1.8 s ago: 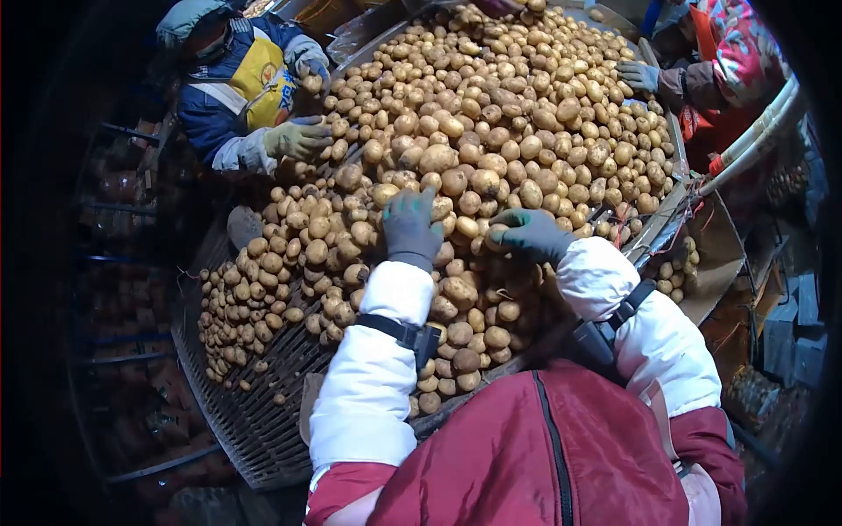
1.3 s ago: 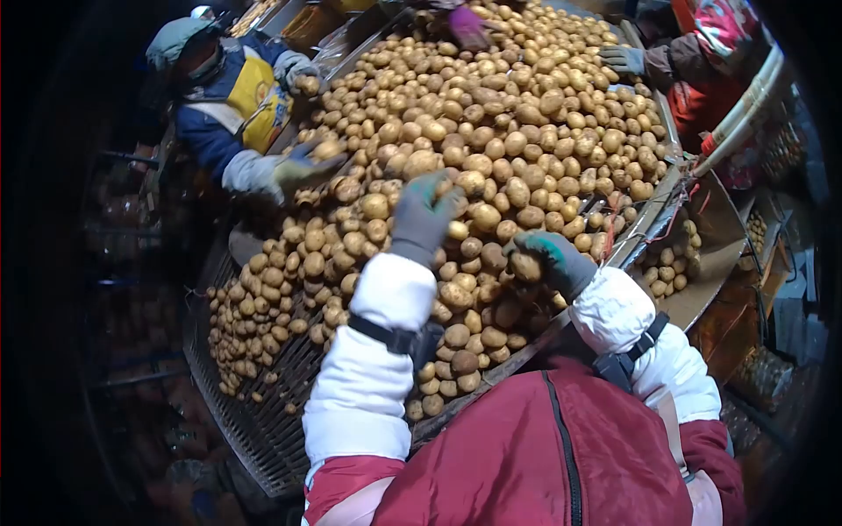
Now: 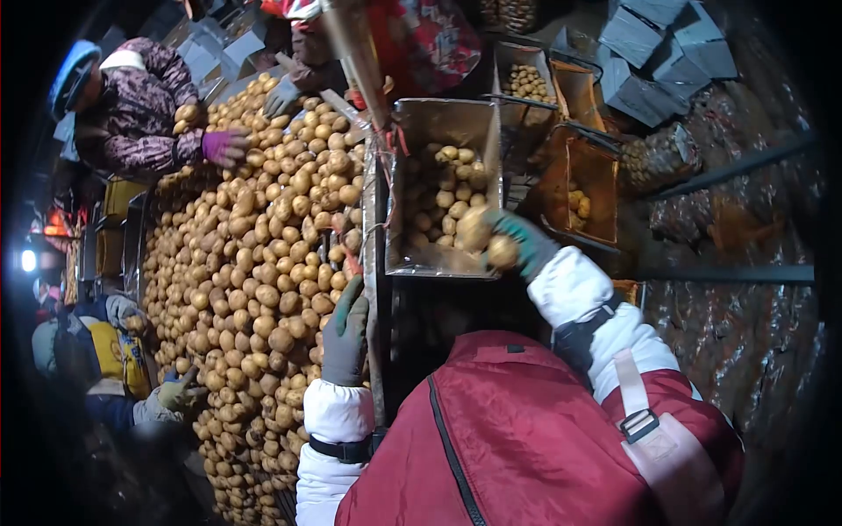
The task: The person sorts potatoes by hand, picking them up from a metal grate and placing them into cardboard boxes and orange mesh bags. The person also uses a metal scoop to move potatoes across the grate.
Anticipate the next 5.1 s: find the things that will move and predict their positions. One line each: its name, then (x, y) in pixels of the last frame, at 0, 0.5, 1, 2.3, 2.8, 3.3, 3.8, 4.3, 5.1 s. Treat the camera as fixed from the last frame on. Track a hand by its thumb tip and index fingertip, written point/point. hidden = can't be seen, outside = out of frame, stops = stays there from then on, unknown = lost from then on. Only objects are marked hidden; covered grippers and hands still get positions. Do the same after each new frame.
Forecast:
large rough round potato: hidden (302, 392) (302, 392) (322, 377) (330, 382) (377, 360) (455, 308) (583, 159) (612, 196)
smooth pale yellow potato: hidden hidden (211, 386) (211, 385) (229, 403) (317, 356) (415, 280) (591, 115) hidden
left hand: (361, 301)/(359, 280) (331, 352)/(328, 340) (297, 417)/(283, 407) (216, 380)/(197, 373) (211, 400)/(234, 389) (324, 384)/(285, 344) (369, 323)/(352, 292) (386, 319)/(376, 294) (378, 339)/(372, 319)
right hand: (479, 218)/(463, 218) (538, 182)/(531, 178) (289, 352)/(290, 350) (282, 378)/(286, 391) (293, 399)/(283, 390) (328, 349)/(324, 362) (432, 277)/(407, 289) (616, 164)/(602, 166) (625, 172)/(614, 171)

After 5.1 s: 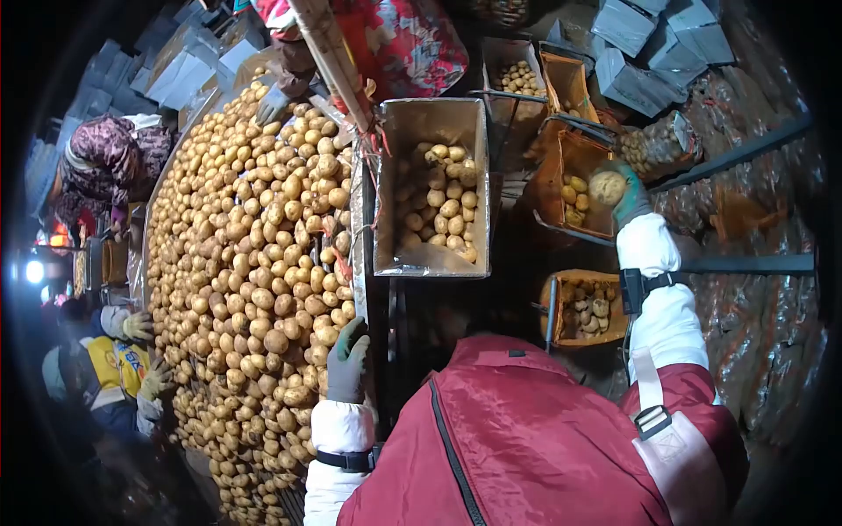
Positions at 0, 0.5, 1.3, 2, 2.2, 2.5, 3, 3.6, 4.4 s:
round brown potato: hidden hidden (315, 318) (387, 261) hidden hidden hidden hidden hidden
small dirt-patched yellow potato: hidden hidden hidden hidden hidden (235, 341) (264, 390) (275, 393) (286, 385)
left hand: (367, 339)/(361, 320) (337, 373)/(336, 359) (262, 341)/(241, 326) (249, 348)/(236, 340) (247, 318)/(227, 311) (222, 345)/(229, 335) (255, 390)/(268, 376) (266, 389)/(281, 380) (274, 390)/(263, 378)
right hand: (618, 162)/(607, 162) (378, 228)/(373, 231) (290, 291)/(291, 312) (348, 246)/(352, 246) (378, 189)/(374, 184) (277, 312)/(283, 307) (253, 393)/(264, 386) (257, 399)/(272, 396) (266, 358)/(285, 380)

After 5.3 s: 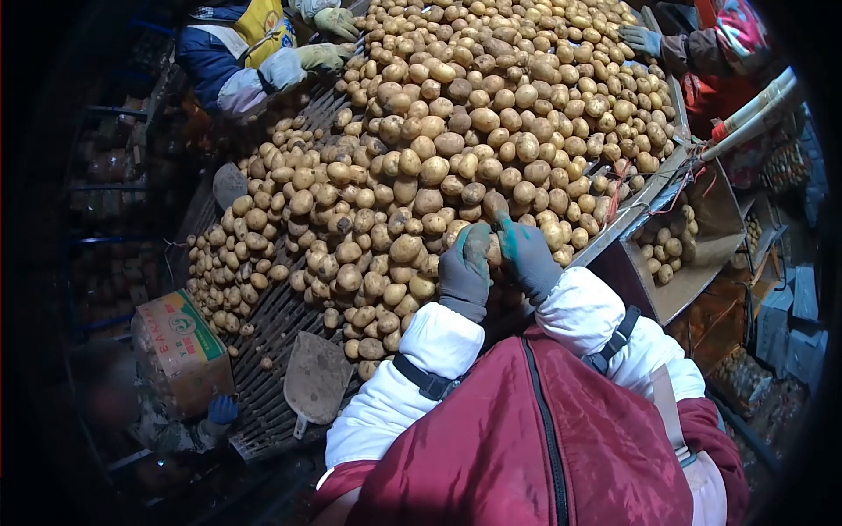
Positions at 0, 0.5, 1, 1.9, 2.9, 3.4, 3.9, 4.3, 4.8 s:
small dirt-patched yellow potato: (493, 250) (491, 257) (479, 268) (516, 288) (465, 348) (487, 333) (497, 327) (529, 326) (560, 319)
left hand: (477, 232)/(482, 227) (483, 250)/(477, 230) (460, 247)/(473, 244) (344, 283)/(331, 272) (351, 347)/(321, 350) (353, 349)/(323, 348) (349, 350)/(329, 342) (405, 333)/(393, 321) (465, 314)/(451, 289)
right hand: (499, 242)/(495, 216) (487, 278)/(482, 213) (468, 292)/(474, 233) (509, 277)/(491, 268) (456, 333)/(443, 337) (470, 306)/(464, 332) (493, 334)/(479, 322) (523, 339)/(511, 325) (541, 286)/(520, 296)

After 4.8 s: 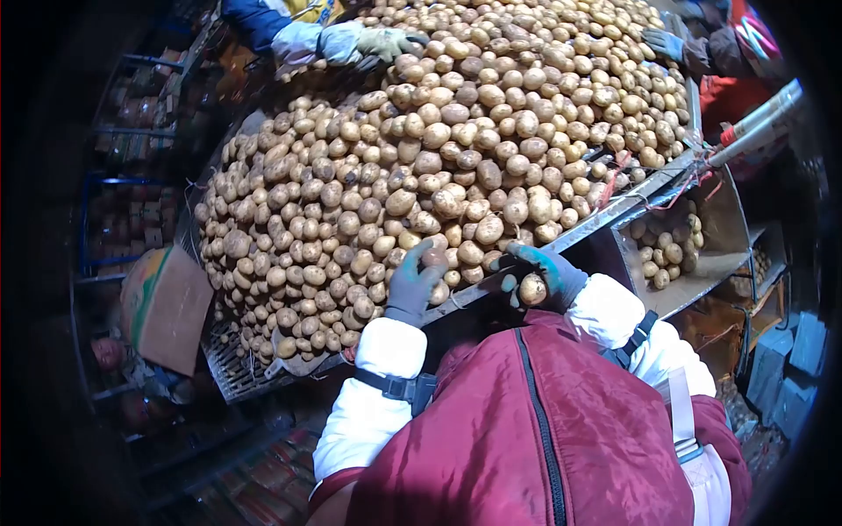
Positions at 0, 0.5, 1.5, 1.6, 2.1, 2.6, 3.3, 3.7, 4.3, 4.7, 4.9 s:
small dirt-patched yellow potato: (533, 289) (585, 297) (618, 450) (623, 440) (637, 356) (649, 329) hidden hidden hidden hidden hidden
dark reddish-brown potato: (433, 256) (568, 268) hidden hidden hidden hidden hidden hidden hidden hidden hidden
yellow oval potato: hidden hidden hidden hidden hidden hidden hidden hidden (510, 130) (502, 119) (552, 200)
left hand: (442, 268)/(433, 244) (528, 268)/(525, 236) (522, 281)/(542, 250) (522, 279)/(541, 249) (522, 280)/(540, 248) (522, 280)/(539, 245) (527, 267)/(536, 242) (463, 192)/(470, 171) (463, 176)/(460, 149) (520, 151)/(513, 113) (551, 209)/(550, 170)
right hand: (517, 252)/(498, 260) (589, 249)/(556, 259) (645, 435)/(642, 427) (653, 432)/(641, 419) (656, 362)/(642, 336) (667, 327)/(645, 312) (714, 317)/(707, 306) (559, 259)/(546, 248) (545, 226)/(539, 216) (544, 220)/(535, 220) (572, 181)/(552, 184)

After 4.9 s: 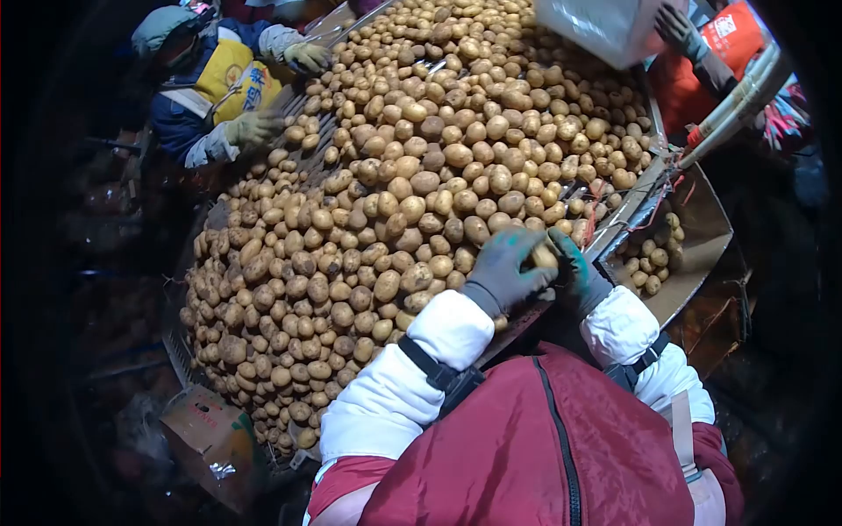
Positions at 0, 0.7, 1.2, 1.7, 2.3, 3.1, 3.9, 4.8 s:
yellow oval potato: (543, 259) (541, 297) (572, 304) (676, 287) hidden hidden hidden hidden
golden potato: hidden (409, 205) (545, 274) (675, 259) hidden hidden hidden hidden
blemished pale potato: hidden hidden hidden hidden hidden hidden (576, 301) (672, 401)
left hand: (544, 269)/(535, 230) (420, 215)/(409, 195) (544, 282)/(543, 255) (419, 265)/(417, 251) (426, 285)/(410, 266) (421, 245)/(415, 219) (564, 297)/(560, 262) (514, 262)/(512, 226)
right hand: (559, 235)/(537, 238) (525, 257)/(506, 275) (558, 265)/(544, 283) (686, 256)/(666, 261) (505, 275)/(492, 286) (505, 288)/(491, 298) (584, 277)/(557, 275) (679, 383)/(668, 387)

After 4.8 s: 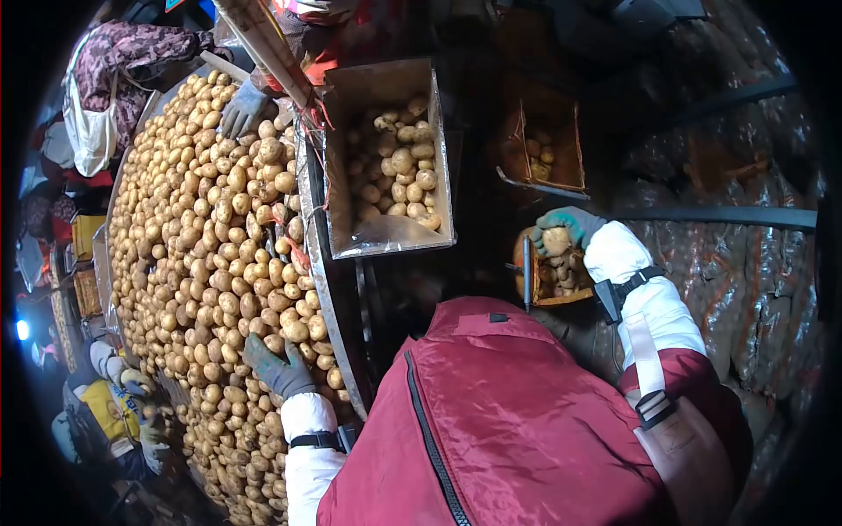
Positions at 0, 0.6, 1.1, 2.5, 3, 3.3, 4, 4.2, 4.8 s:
blemished pale potato: (556, 241) hidden hidden (585, 265) (583, 257) (582, 237) hidden hidden hidden
left hand: (287, 342)/(253, 333) (289, 346)/(252, 333) (228, 328)/(197, 318) (246, 309)/(230, 296) (246, 309)/(227, 293) (247, 309)/(228, 293) (259, 309)/(233, 292) (261, 306)/(234, 290) (187, 357)/(169, 361)
right hand: (543, 221)/(537, 236) (449, 230)/(453, 250) (356, 263)/(365, 283) (573, 270)/(576, 262) (583, 251)/(573, 250) (593, 210)/(561, 221) (590, 132)/(580, 125) (514, 125)/(495, 124) (273, 253)/(277, 266)

